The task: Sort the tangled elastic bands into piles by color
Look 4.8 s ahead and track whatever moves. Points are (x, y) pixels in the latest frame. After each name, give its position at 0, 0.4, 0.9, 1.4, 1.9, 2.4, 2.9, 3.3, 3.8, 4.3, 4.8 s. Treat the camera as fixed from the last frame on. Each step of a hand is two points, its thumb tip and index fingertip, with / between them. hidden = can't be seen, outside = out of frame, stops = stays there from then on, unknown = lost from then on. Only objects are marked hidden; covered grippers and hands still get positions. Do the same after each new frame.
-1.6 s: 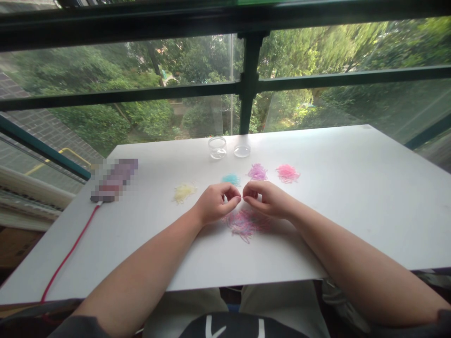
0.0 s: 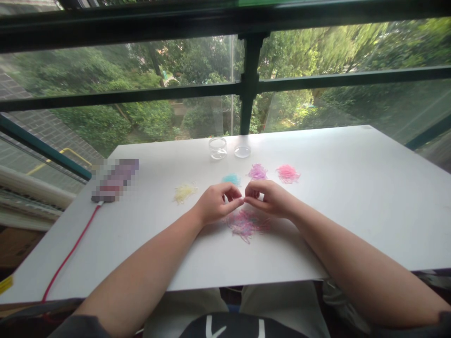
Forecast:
right hand: (247, 200)/(250, 202) (248, 200)/(248, 201) (249, 200)/(249, 201) (256, 200)/(258, 200) (254, 202)/(256, 202) (253, 202)/(253, 202) (253, 202)/(253, 202) (250, 204)/(251, 202) (249, 208)/(248, 202) (250, 202)/(250, 203) (251, 201)/(250, 203)

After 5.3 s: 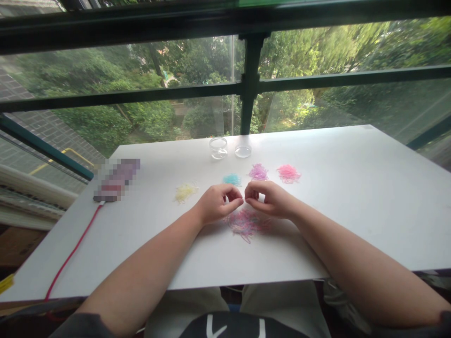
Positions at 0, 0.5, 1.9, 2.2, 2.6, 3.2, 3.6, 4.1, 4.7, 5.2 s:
right hand: (251, 201)/(250, 203) (251, 201)/(251, 202) (249, 198)/(250, 199) (248, 199)/(248, 200) (248, 200)/(245, 202) (248, 201)/(246, 204) (249, 201)/(244, 198) (246, 201)/(242, 196) (248, 197)/(248, 199) (248, 198)/(244, 197)

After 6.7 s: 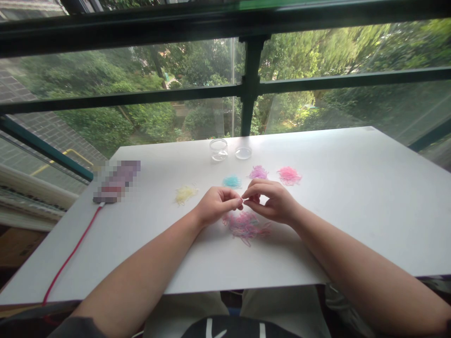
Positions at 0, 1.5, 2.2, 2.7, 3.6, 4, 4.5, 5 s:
pink elastic band: (244, 200) (244, 202) (243, 201) (243, 201) (288, 172) hidden hidden hidden
left hand: (244, 202)/(241, 207) (243, 203)/(240, 205) (241, 202)/(239, 204) (240, 203)/(238, 204) (234, 203)/(234, 206) (235, 203)/(233, 207) (238, 206)/(240, 207) (238, 206)/(241, 208)
right hand: (248, 201)/(245, 203) (249, 202)/(249, 206) (249, 201)/(247, 204) (249, 201)/(247, 205) (294, 174)/(289, 176) (296, 174)/(291, 174) (258, 201)/(252, 202) (253, 214)/(248, 216)

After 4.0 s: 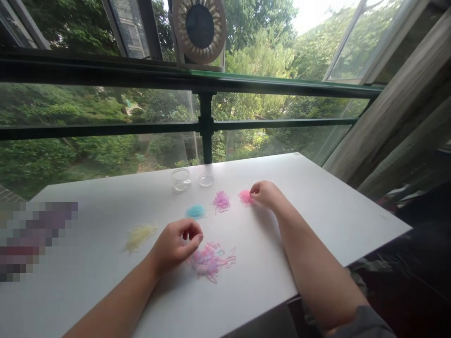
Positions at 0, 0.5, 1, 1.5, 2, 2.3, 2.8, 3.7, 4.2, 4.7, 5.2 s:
left hand: (200, 236)/(198, 242) (203, 238)/(206, 239) (203, 239)/(208, 240) (205, 245)/(209, 245) (211, 246)/(209, 245) (207, 243)/(210, 245) (206, 241)/(209, 243) (206, 237)/(207, 239) (205, 234)/(207, 238) (204, 236)/(206, 240) (206, 236)/(208, 236)
right hand: (254, 196)/(251, 196) (223, 229)/(217, 231) (220, 244)/(215, 248) (220, 239)/(218, 242) (216, 239)/(218, 240) (217, 238)/(218, 239) (215, 236)/(219, 237) (213, 239)/(214, 237) (214, 232)/(215, 236) (213, 236)/(216, 237) (215, 232)/(217, 236)

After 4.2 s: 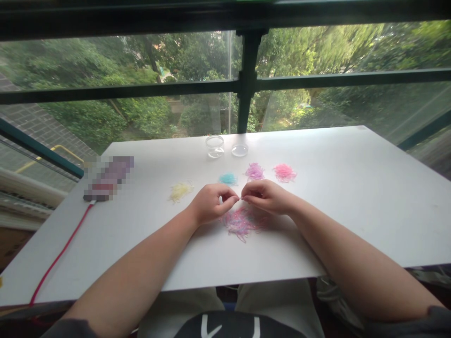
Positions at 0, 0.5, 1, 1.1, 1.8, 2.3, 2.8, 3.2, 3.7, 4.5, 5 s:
pale yellow elastic band: (240, 198) (240, 199) (240, 198) (241, 198) (239, 200) (242, 199) (242, 199) (243, 200) (242, 200) (248, 192) (237, 202)
right hand: (245, 199)/(245, 203) (244, 202)/(247, 204) (246, 199)/(247, 203) (245, 200)/(247, 203) (244, 202)/(245, 202) (248, 200)/(251, 202) (247, 199)/(250, 202) (248, 199)/(250, 202) (248, 199)/(251, 202) (259, 184)/(265, 189) (261, 181)/(268, 188)

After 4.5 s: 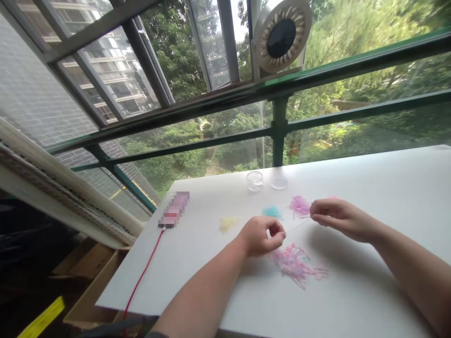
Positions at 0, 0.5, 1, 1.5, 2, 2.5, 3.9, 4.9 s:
pale yellow elastic band: (298, 226) (287, 236) (287, 236) (289, 237) (287, 238) (289, 232) (286, 237) (291, 236)
right hand: (311, 218)/(318, 225) (312, 215)/(321, 223) (290, 237)/(292, 240) (295, 238)/(300, 243) (294, 236)/(296, 239) (298, 232)/(301, 235) (294, 238)/(294, 240) (296, 238)/(299, 241)

